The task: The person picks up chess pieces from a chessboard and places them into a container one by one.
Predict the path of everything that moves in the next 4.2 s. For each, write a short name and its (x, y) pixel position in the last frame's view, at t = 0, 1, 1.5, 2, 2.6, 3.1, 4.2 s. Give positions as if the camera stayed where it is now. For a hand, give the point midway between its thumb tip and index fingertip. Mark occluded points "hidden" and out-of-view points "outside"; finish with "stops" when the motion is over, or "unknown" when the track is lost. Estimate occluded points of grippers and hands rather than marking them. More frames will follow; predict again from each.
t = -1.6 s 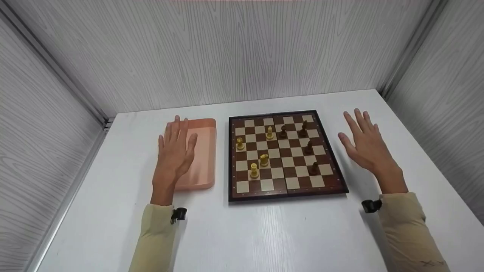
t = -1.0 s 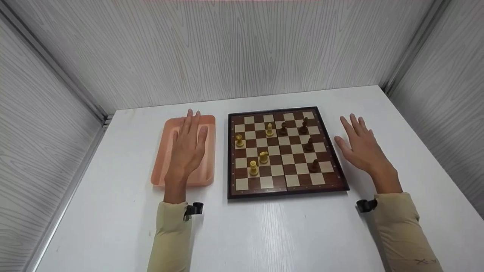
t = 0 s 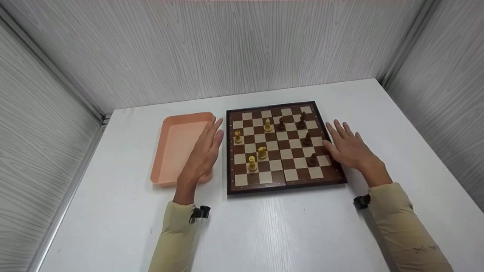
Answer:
left hand: (218, 121) (229, 126) (233, 129) (240, 133) (246, 144) (249, 149) (252, 157)

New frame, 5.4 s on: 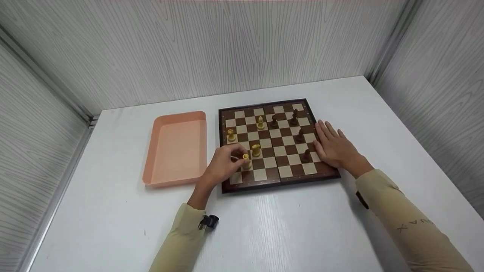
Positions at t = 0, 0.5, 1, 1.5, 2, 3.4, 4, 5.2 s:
cream chess rook: (246, 162) (246, 161) (245, 157) (235, 149) (222, 142) (191, 137) (189, 141) (194, 154)
left hand: (246, 155) (245, 155) (244, 150) (233, 141) (220, 135) (188, 129) (185, 133) (192, 147)

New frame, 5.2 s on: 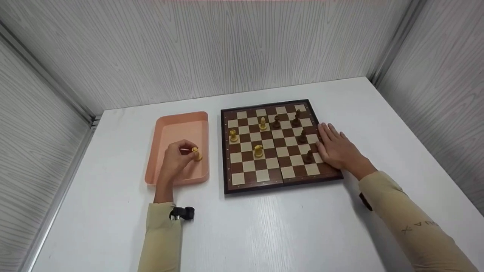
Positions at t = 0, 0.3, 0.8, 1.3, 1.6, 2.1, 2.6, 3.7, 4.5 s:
left hand: (194, 147) (194, 147) (194, 147) (192, 144) (191, 136) (201, 131) (219, 128) (241, 128) (250, 136)

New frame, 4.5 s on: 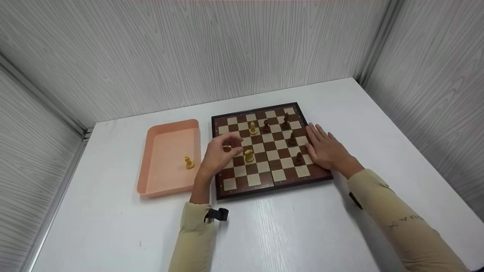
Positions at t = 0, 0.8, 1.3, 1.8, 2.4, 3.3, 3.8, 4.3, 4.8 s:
cream chess knight: (249, 156) (249, 156) (249, 155) (249, 155) (249, 156) (249, 152) (248, 151) (242, 149) (236, 146)
left hand: (239, 141) (248, 147) (248, 149) (247, 149) (246, 150) (246, 145) (245, 144) (240, 142) (234, 139)

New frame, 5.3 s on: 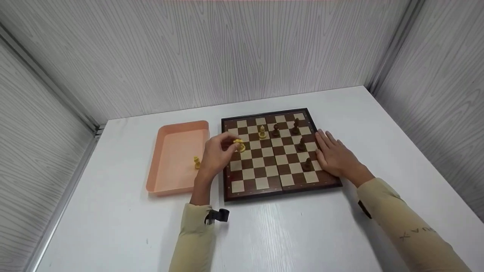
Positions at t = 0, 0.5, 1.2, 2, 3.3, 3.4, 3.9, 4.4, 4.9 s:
cream chess knight: (240, 145) (232, 142) (217, 140) (201, 139) (187, 150) (187, 152) (188, 156) stops
left hand: (237, 138) (229, 136) (214, 133) (198, 132) (183, 142) (183, 144) (184, 148) (186, 151) (187, 152)

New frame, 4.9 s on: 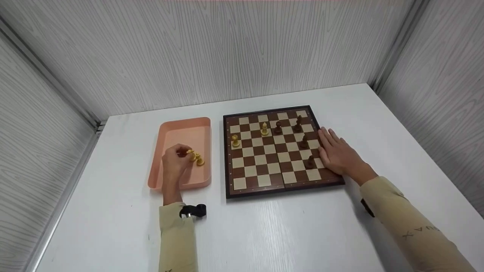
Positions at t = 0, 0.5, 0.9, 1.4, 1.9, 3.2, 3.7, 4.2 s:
left hand: (188, 148) (187, 148) (186, 145) (191, 139) (197, 136) (219, 132) (225, 134) (229, 133)

